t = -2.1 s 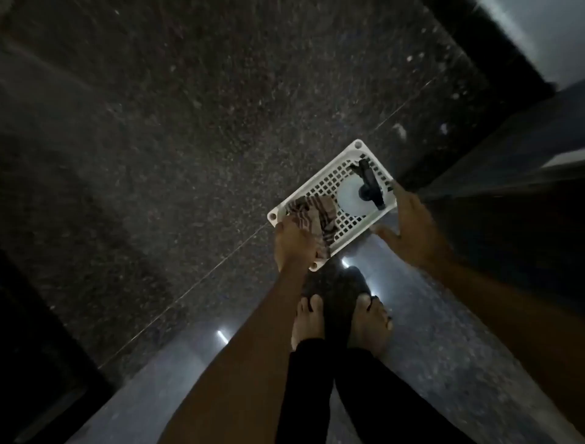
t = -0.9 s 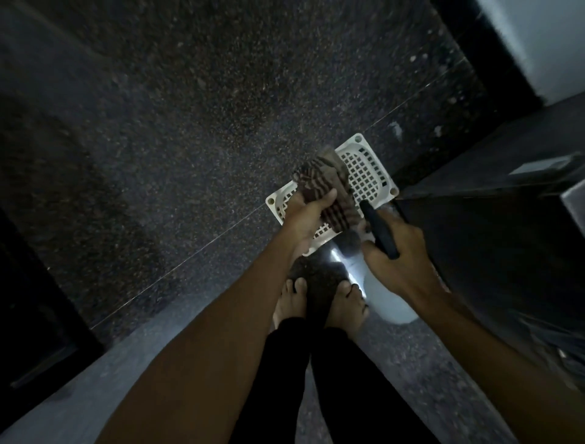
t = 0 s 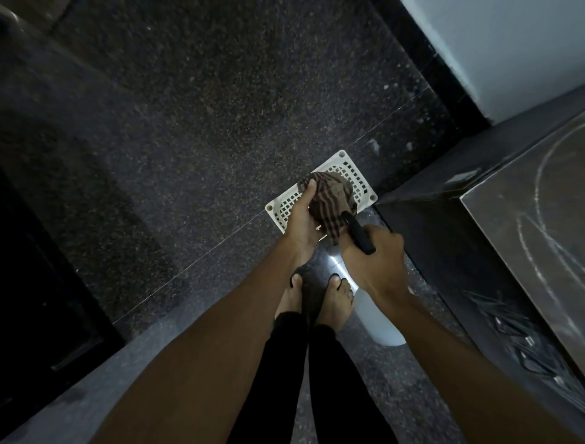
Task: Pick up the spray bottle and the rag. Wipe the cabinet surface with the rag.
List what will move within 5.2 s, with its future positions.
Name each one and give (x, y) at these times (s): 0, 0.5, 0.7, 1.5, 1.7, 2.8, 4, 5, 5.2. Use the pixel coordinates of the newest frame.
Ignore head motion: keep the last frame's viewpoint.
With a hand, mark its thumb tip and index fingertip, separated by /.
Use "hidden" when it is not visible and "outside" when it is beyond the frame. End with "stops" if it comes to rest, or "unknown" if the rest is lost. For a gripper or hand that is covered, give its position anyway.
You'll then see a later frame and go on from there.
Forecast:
white spray bottle with black trigger: (373, 298) (383, 297) (386, 297) (378, 291) (376, 279) (364, 218) (347, 181) stops
brown striped rag: (329, 201) (329, 197) (328, 193) (329, 194) (328, 197) (301, 201) (375, 212) outside outside
left hand: (315, 182)/(332, 194) (312, 180)/(331, 188) (309, 177)/(329, 183) (317, 179)/(332, 186) (319, 183)/(331, 190) (284, 179)/(296, 189) (387, 191)/(379, 187) outside outside
right hand: (345, 233)/(363, 257) (355, 235)/(375, 258) (355, 235)/(371, 254) (346, 230)/(364, 253) (345, 220)/(357, 238) (348, 212)/(355, 202) (428, 198)/(376, 193) outside outside

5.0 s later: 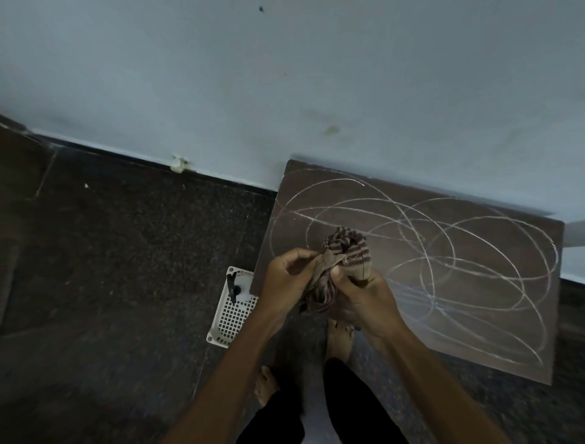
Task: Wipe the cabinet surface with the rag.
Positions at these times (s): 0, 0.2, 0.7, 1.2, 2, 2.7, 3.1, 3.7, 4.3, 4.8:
brown striped rag: (339, 265) (345, 257) (319, 191) (292, 176) (300, 165) (300, 203) (322, 187) (316, 176) (361, 188) (278, 251)
left hand: (322, 260)/(325, 259) (327, 251)/(331, 255) (280, 212)/(280, 203) (268, 176)/(272, 162) (264, 177)/(284, 143) (270, 179)/(298, 161) (281, 180)/(299, 159) (282, 178)/(289, 174) (280, 177)/(301, 161) (293, 186)/(299, 160)
right hand: (332, 270)/(327, 265) (340, 259)/(333, 256) (311, 187)/(321, 183) (301, 192)/(299, 175) (303, 171)/(297, 158) (303, 210)/(301, 194) (332, 195)/(331, 174) (312, 181)/(313, 165) (358, 201)/(370, 177) (272, 267)/(275, 241)

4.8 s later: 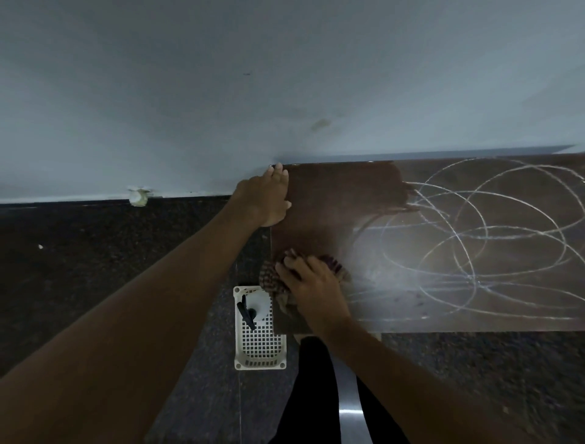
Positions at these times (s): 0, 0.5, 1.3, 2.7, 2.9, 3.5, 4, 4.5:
brown striped rag: (291, 276) (294, 252) (285, 252) (285, 314) (306, 332) (375, 195) (357, 307) (271, 320)
left hand: (286, 198)/(282, 163) (296, 201)/(310, 176) (294, 200)/(309, 175) (299, 205)/(308, 174) (311, 217)/(306, 176) (325, 269)/(311, 203) (317, 253)/(310, 202) (313, 231)/(313, 202)
right hand: (290, 297)/(284, 267) (301, 258)/(293, 236) (290, 254)/(281, 233) (285, 334)/(283, 307) (314, 345)/(303, 324) (391, 199)/(381, 176) (372, 333)/(365, 296) (276, 328)/(266, 314)

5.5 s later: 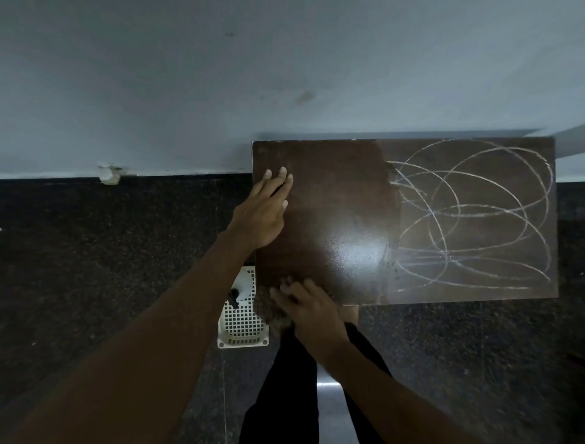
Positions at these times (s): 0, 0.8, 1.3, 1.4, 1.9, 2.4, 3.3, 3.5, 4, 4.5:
brown striped rag: (277, 304) (281, 162) (302, 167) (297, 154) (299, 202) (355, 151) (336, 151) (317, 151) (422, 146) (309, 150)
left hand: (282, 198)/(287, 172) (239, 215)/(238, 187) (271, 191)/(264, 158) (274, 193)/(267, 159) (301, 205)/(300, 162) (309, 237)/(296, 159) (311, 241)/(297, 157) (310, 241)/(296, 158) (312, 241)/(299, 156) (308, 241)/(293, 161)
right hand: (290, 315)/(277, 295) (294, 170)/(291, 141) (322, 184)/(314, 157) (315, 160)/(308, 138) (305, 215)/(296, 191) (370, 165)/(366, 138) (353, 151)/(344, 137) (338, 151)/(327, 140) (433, 153)/(431, 143) (324, 147)/(317, 137)

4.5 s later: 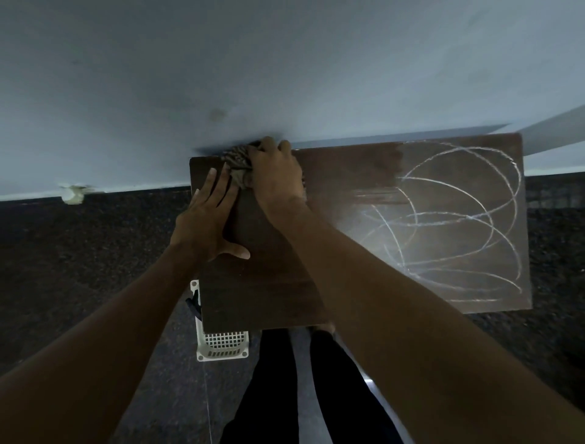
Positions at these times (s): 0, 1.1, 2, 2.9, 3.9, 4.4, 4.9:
brown striped rag: (247, 165) (295, 272) (378, 163) (351, 185) (290, 209) (241, 310) (257, 197)
left hand: (252, 261)/(233, 176) (255, 262)/(235, 170) (254, 265)/(236, 170) (252, 265)/(235, 169) (223, 204)/(239, 172) (210, 207)/(235, 173) (202, 199)/(225, 164)
right hand: (261, 161)/(256, 150) (313, 306)/(301, 268) (396, 186)/(390, 161) (370, 202)/(361, 174) (302, 230)/(300, 200) (264, 331)/(246, 299) (272, 210)/(263, 185)

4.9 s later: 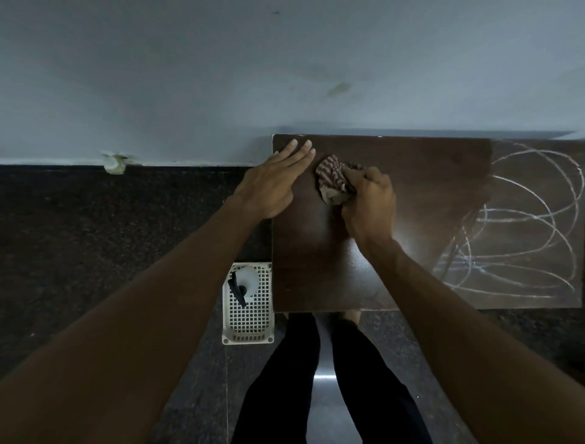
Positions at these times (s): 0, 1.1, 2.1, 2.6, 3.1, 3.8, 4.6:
brown striped rag: (336, 179) (380, 251) (382, 302) (486, 273) (400, 289) (420, 263) (405, 279)
left hand: (282, 177)/(311, 143) (345, 215)/(348, 174) (362, 245)/(372, 183) (358, 247)/(365, 183) (358, 248)/(365, 183) (369, 244)/(394, 176) (371, 247)/(413, 174)
right hand: (351, 194)/(345, 168) (391, 284)/(387, 250) (392, 322)/(380, 296) (494, 296)/(499, 269) (410, 317)/(408, 286) (433, 288)/(424, 259) (416, 309)/(411, 275)

